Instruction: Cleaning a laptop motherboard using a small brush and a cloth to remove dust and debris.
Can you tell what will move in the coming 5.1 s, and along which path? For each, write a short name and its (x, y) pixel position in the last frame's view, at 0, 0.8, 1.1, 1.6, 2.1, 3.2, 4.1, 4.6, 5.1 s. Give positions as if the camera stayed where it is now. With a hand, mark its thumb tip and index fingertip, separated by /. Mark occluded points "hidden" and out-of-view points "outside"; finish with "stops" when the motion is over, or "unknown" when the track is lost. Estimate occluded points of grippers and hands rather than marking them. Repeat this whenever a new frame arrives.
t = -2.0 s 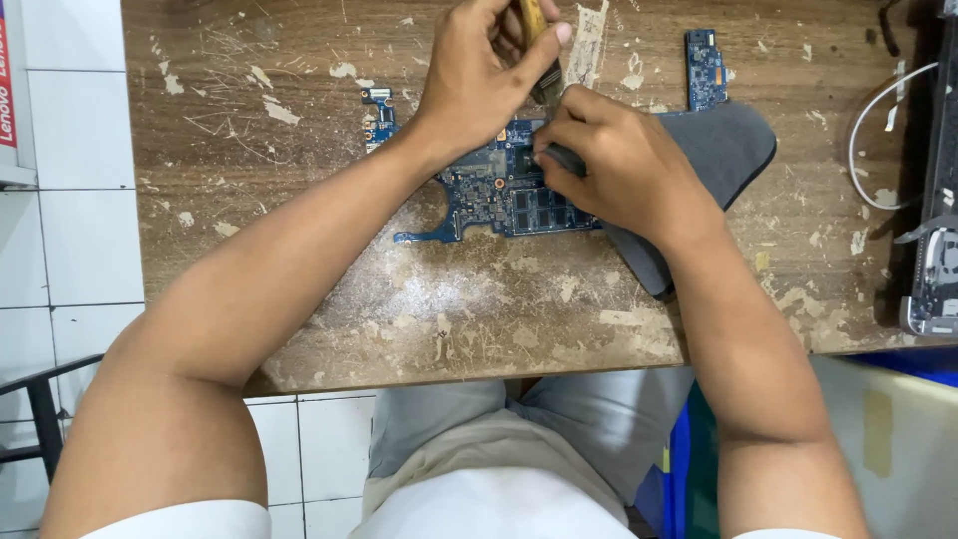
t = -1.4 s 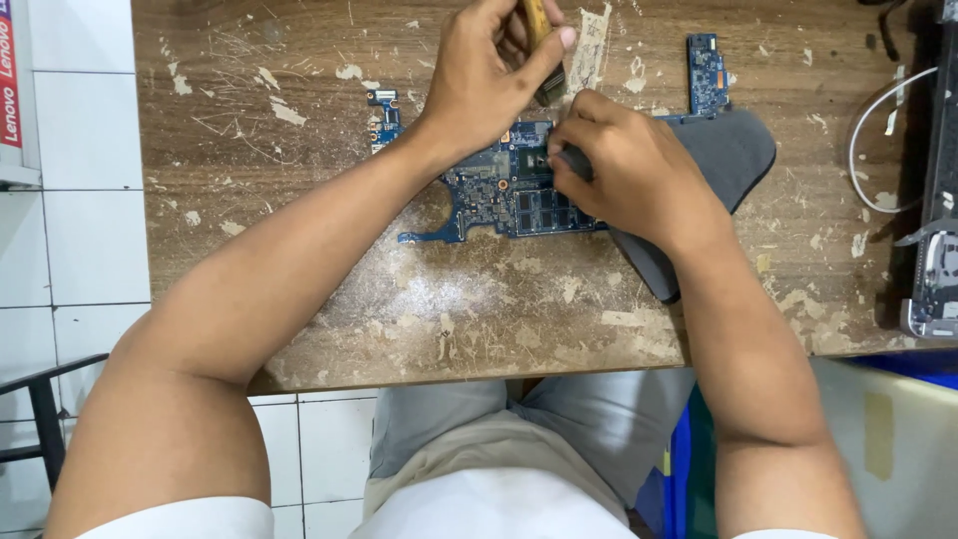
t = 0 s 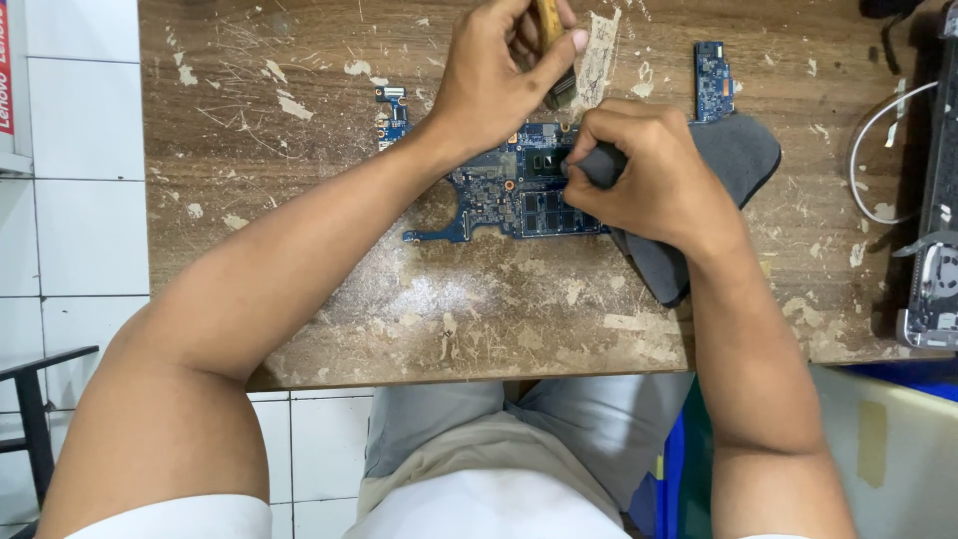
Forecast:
gray microfiber cloth: (713, 177) (703, 172) (700, 169) (698, 166) (696, 164) (698, 165) (697, 164) (697, 163) (709, 163)
right hand: (577, 170)/(581, 171) (547, 156)/(546, 157) (546, 159)/(542, 152) (551, 154)/(558, 168) (555, 163)/(568, 173) (556, 162)/(573, 179) (558, 160)/(579, 181) (553, 161)/(582, 183) (556, 176)/(607, 188)

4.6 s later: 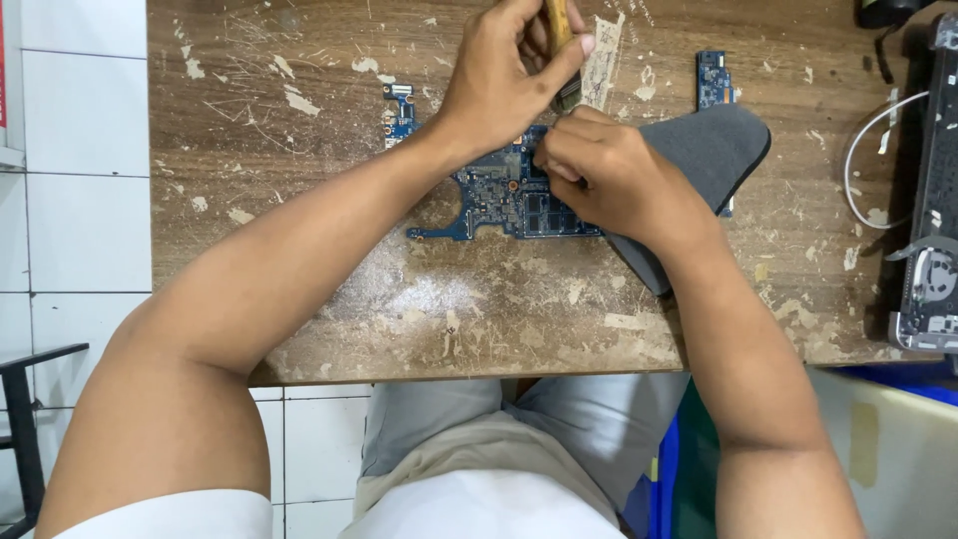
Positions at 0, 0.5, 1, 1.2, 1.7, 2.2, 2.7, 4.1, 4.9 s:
gray microfiber cloth: (699, 165) (711, 164) (722, 164) (715, 163) (715, 164) (713, 162) (714, 164) (717, 170) (715, 172)
right hand: (557, 161)/(586, 182) (561, 176)/(611, 188) (570, 162)/(573, 139) (568, 164)/(575, 154) (582, 158)/(589, 163) (574, 155)/(582, 165) (576, 151)/(585, 158) (572, 142)/(593, 156) (578, 158)/(596, 162)

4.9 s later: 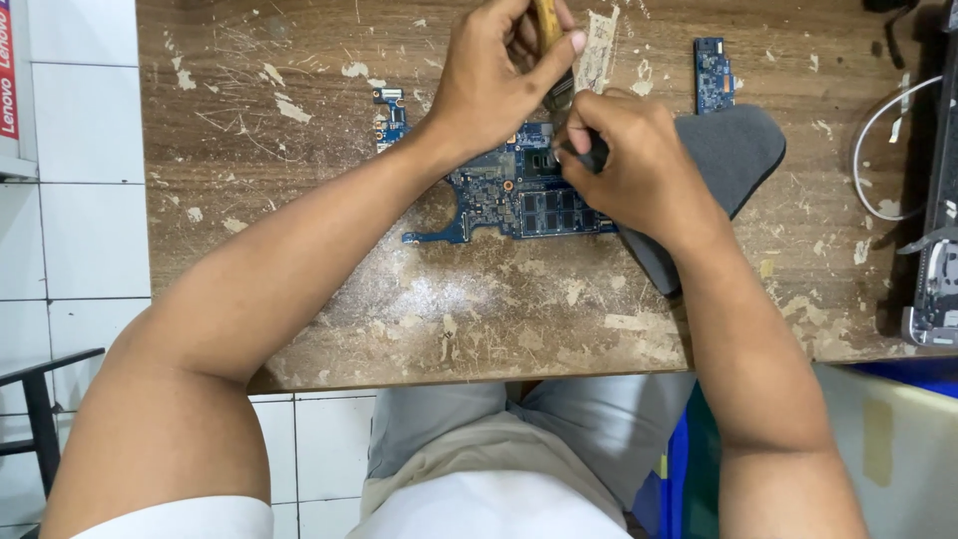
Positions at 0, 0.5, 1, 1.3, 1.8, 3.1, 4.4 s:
gray microfiber cloth: (714, 168) (691, 154) (716, 164) (704, 159) (716, 163) (720, 167) (708, 163)
right hand: (573, 156)/(590, 161) (547, 150)/(560, 172) (588, 159)/(596, 167) (552, 169)/(578, 186) (591, 171)/(600, 178) (577, 163)/(599, 170) (555, 165)/(579, 181)

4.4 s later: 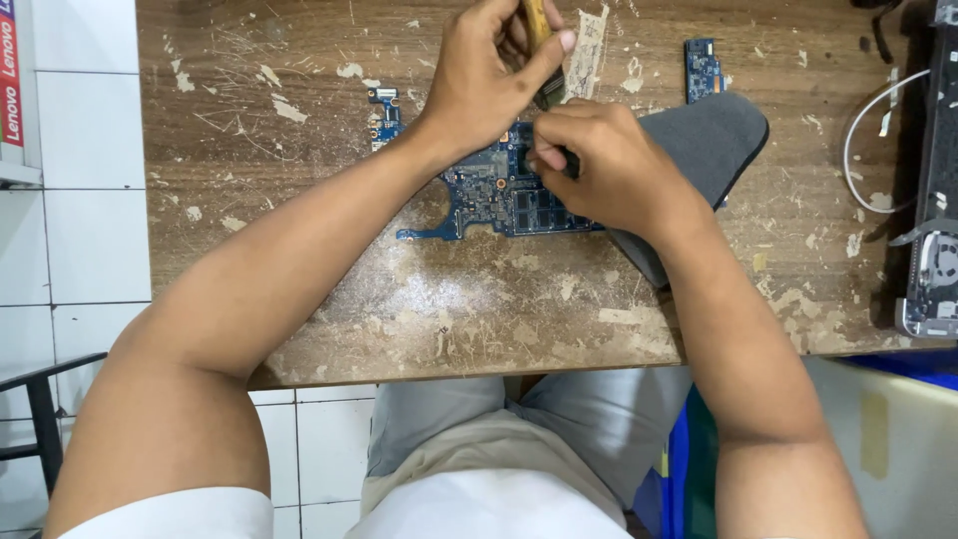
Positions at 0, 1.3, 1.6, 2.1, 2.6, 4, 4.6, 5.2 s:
gray microfiber cloth: (695, 156) (705, 153) (684, 150) (700, 158) (693, 153) (698, 155) (721, 152) (748, 197)
right hand: (546, 161)/(569, 176) (544, 138)/(565, 158) (537, 151)/(568, 161) (541, 143)/(568, 160) (534, 152)/(569, 160) (554, 148)/(593, 158) (579, 158)/(596, 157) (723, 106)/(711, 78)

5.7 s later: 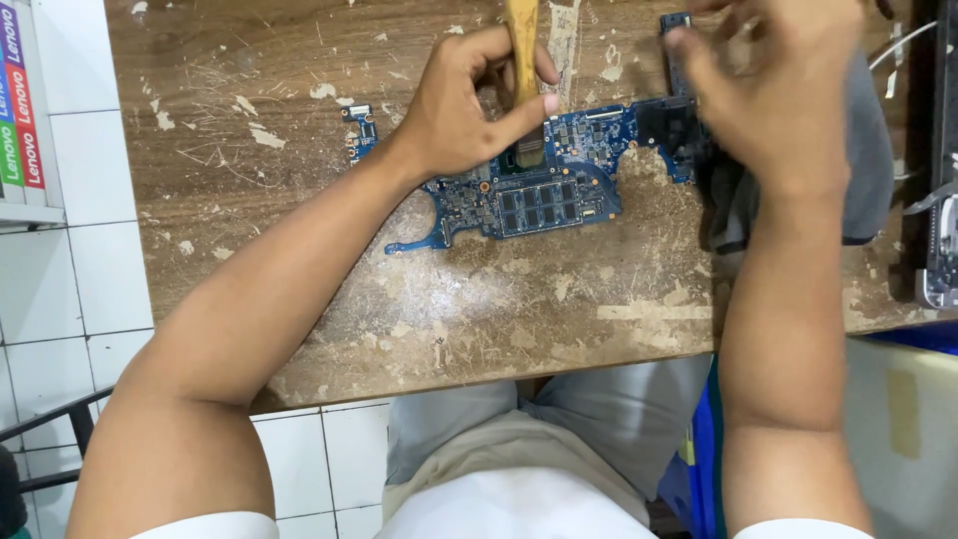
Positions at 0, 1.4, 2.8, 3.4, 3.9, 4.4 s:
small wooden brush with red tip: (524, 63) (590, 78) (555, 160) (547, 169) (543, 158) (556, 197)
left hand: (554, 100)/(550, 83) (512, 37)/(545, 77) (506, 26)/(541, 77) stops
right hand: (625, 52)/(658, 45) (562, 142)/(577, 98) (517, 203)/(514, 197) (531, 210)/(525, 204) (533, 188)/(523, 184) (554, 235)/(540, 227)

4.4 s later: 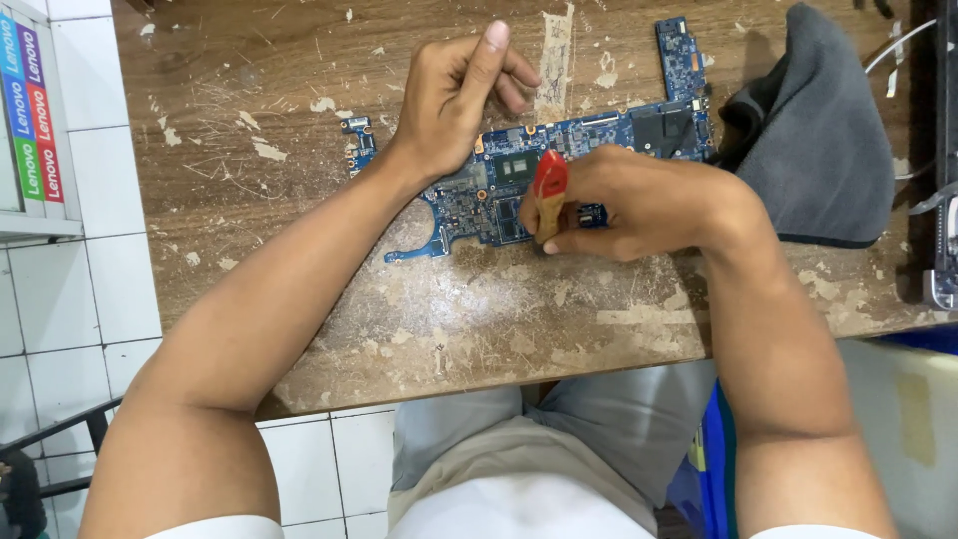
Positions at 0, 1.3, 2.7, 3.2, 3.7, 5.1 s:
small wooden brush with red tip: (549, 202) (604, 142) (539, 124) (479, 102) (484, 99) (685, 120)
blue laptop motherboard: (516, 180) (516, 180) (516, 180) (516, 180) (522, 179) (456, 197)
left hand: (498, 38)/(532, 79) (499, 40)/(530, 83) (533, 86)/(547, 83) (497, 36)/(513, 68) (495, 24)/(521, 59) (585, 228)/(607, 90)
right hand: (548, 240)/(534, 232) (570, 203)/(577, 185) (514, 177)/(550, 182) (650, 74)/(699, 92) (691, 123)/(744, 139) (640, 162)/(657, 152)

